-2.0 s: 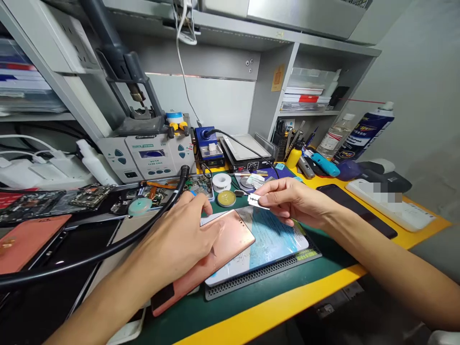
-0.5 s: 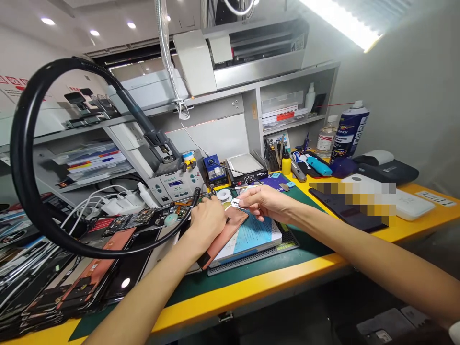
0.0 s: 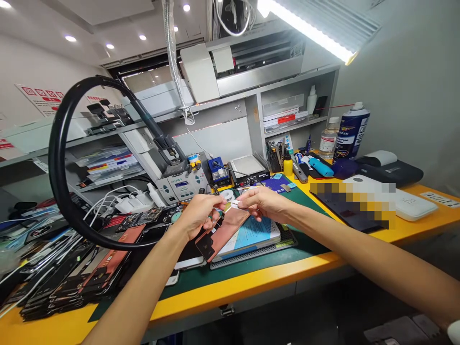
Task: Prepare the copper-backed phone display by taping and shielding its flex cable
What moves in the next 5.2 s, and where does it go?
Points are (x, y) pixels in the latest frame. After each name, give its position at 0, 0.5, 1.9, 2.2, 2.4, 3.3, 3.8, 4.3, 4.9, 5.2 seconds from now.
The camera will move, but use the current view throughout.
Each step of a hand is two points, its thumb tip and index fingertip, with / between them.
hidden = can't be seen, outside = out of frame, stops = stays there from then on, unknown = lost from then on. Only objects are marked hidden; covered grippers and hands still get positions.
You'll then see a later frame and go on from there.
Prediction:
left hand: (227, 202)/(226, 203) (232, 205)/(232, 210) outside outside unknown

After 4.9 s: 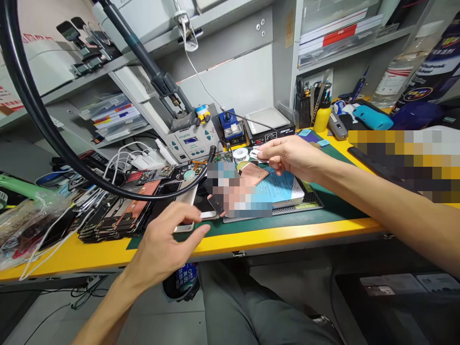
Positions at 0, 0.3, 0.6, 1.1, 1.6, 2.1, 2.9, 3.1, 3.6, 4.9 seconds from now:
copper-backed phone display: (240, 188) (239, 189) (244, 195) (247, 196) (246, 197) (237, 189) (244, 194) (242, 198) (239, 198) (237, 169)
small razor blade: (256, 154) (256, 153) (257, 151) (259, 149) (257, 151) (261, 142) (251, 160) (248, 163) (250, 171) (263, 144)
left hand: (204, 230)/(201, 227) (222, 215)/(228, 199) (233, 223)/(242, 213) (239, 175)/(238, 170) (250, 170)/(245, 155) (231, 152)/(232, 154) (230, 155)/(231, 168) (229, 155)/(231, 171) (238, 158)/(231, 172) (250, 180)/(254, 167)
right hand: (258, 158)/(258, 155) (259, 158)/(259, 155) (259, 157)/(259, 154) (259, 153)/(261, 151) (259, 154)/(261, 153) (262, 139)/(263, 139) (251, 159)/(258, 167) (248, 162)/(257, 171) (251, 168)/(259, 177) (264, 147)/(260, 143)

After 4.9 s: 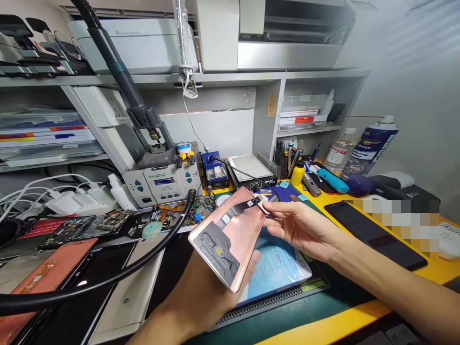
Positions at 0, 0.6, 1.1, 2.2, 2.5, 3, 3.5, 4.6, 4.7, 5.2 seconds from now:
copper-backed phone display: (231, 235) (193, 238) (192, 216) stops
small razor blade: (263, 205) (249, 231) (259, 207) (257, 218) (256, 220) (255, 219) (256, 220) (254, 223) stops
left hand: (258, 262)/(259, 239) (233, 228)/(237, 225) (219, 215)/(217, 199) (225, 215)/(226, 195) (226, 215)/(225, 194) (223, 216)/(220, 194) (218, 214)/(215, 194) (224, 216)/(216, 190) stops
right hand: (264, 208)/(260, 204) (253, 233)/(252, 241) (266, 216)/(270, 223) (261, 221)/(266, 229) (260, 222)/(265, 230) (261, 222)/(265, 230) (260, 222)/(266, 231) (258, 226)/(263, 234) stops

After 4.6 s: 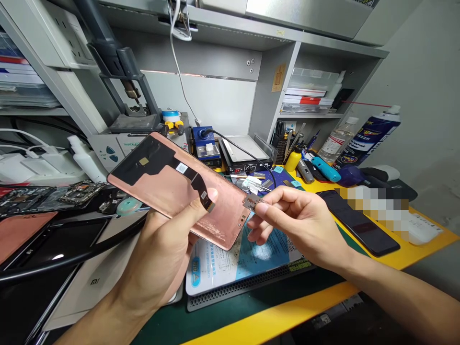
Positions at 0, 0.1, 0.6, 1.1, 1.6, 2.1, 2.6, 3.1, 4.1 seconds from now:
copper-backed phone display: (181, 189) (181, 189) (181, 189) (182, 188) (203, 206) (215, 228) (222, 239) (225, 244) (225, 244)
small razor blade: (251, 203) (251, 203) (249, 205) (252, 202) (254, 196) (264, 189) (259, 198) stops
left hand: (216, 193)/(208, 164) (217, 194)/(207, 163) (217, 193)/(207, 162) (214, 193)/(211, 169) (225, 203)/(227, 209) (234, 228)/(218, 243) (239, 239)/(201, 258) (240, 239)/(205, 264) (257, 203)/(243, 215)
right hand: (256, 207)/(261, 216) (256, 208)/(261, 216) (254, 208)/(259, 217) (257, 205)/(261, 215) (258, 202)/(262, 211) (267, 192)/(270, 201) (260, 202)/(262, 214) (258, 208)/(259, 216) (261, 203)/(257, 213)

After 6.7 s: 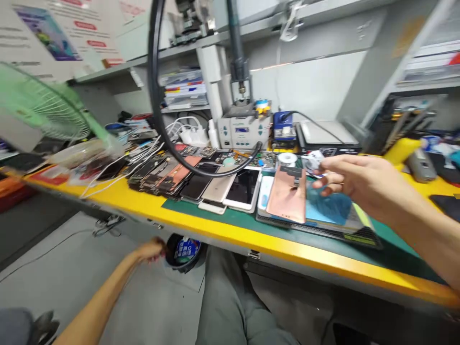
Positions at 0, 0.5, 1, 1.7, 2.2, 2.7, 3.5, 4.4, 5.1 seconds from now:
copper-backed phone display: (287, 193) (287, 193) (291, 194) (290, 206) (287, 181) (296, 181) (294, 187) (286, 194) (298, 205)
small razor blade: (314, 161) (321, 160) (325, 159) (337, 166) (320, 178) (320, 179) (303, 191) (308, 185) (310, 165)
right hand: (324, 168)/(323, 167) (321, 165)/(327, 170) (325, 164)/(327, 170) (345, 168)/(347, 172) (329, 182)/(328, 186) (325, 181)/(323, 187) (308, 189)/(313, 201) (311, 182)/(317, 193) (314, 165)/(316, 177)

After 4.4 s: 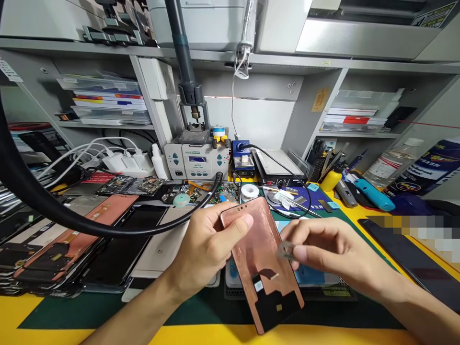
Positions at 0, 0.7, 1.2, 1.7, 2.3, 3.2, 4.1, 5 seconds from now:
copper-backed phone display: (260, 261) (282, 278) (282, 277) (284, 278) (287, 279) (287, 278) (288, 283) (285, 280)
small razor blade: (287, 251) (284, 221) (283, 224) (282, 227) (282, 229) (286, 230) (284, 234) (287, 235)
left hand: (251, 218)/(240, 235) (281, 242)/(280, 254) (278, 245)/(275, 252) (279, 248)/(270, 263) (281, 255)/(265, 268) (280, 246)/(277, 261) (278, 243)/(275, 266) (279, 239)/(281, 250)
right hand: (291, 249)/(298, 263) (290, 223)/(292, 237) (289, 225)/(292, 239) (284, 228)/(293, 247) (284, 228)/(297, 250) (287, 229)/(301, 250) (283, 233)/(298, 255) (289, 235)/(304, 257)

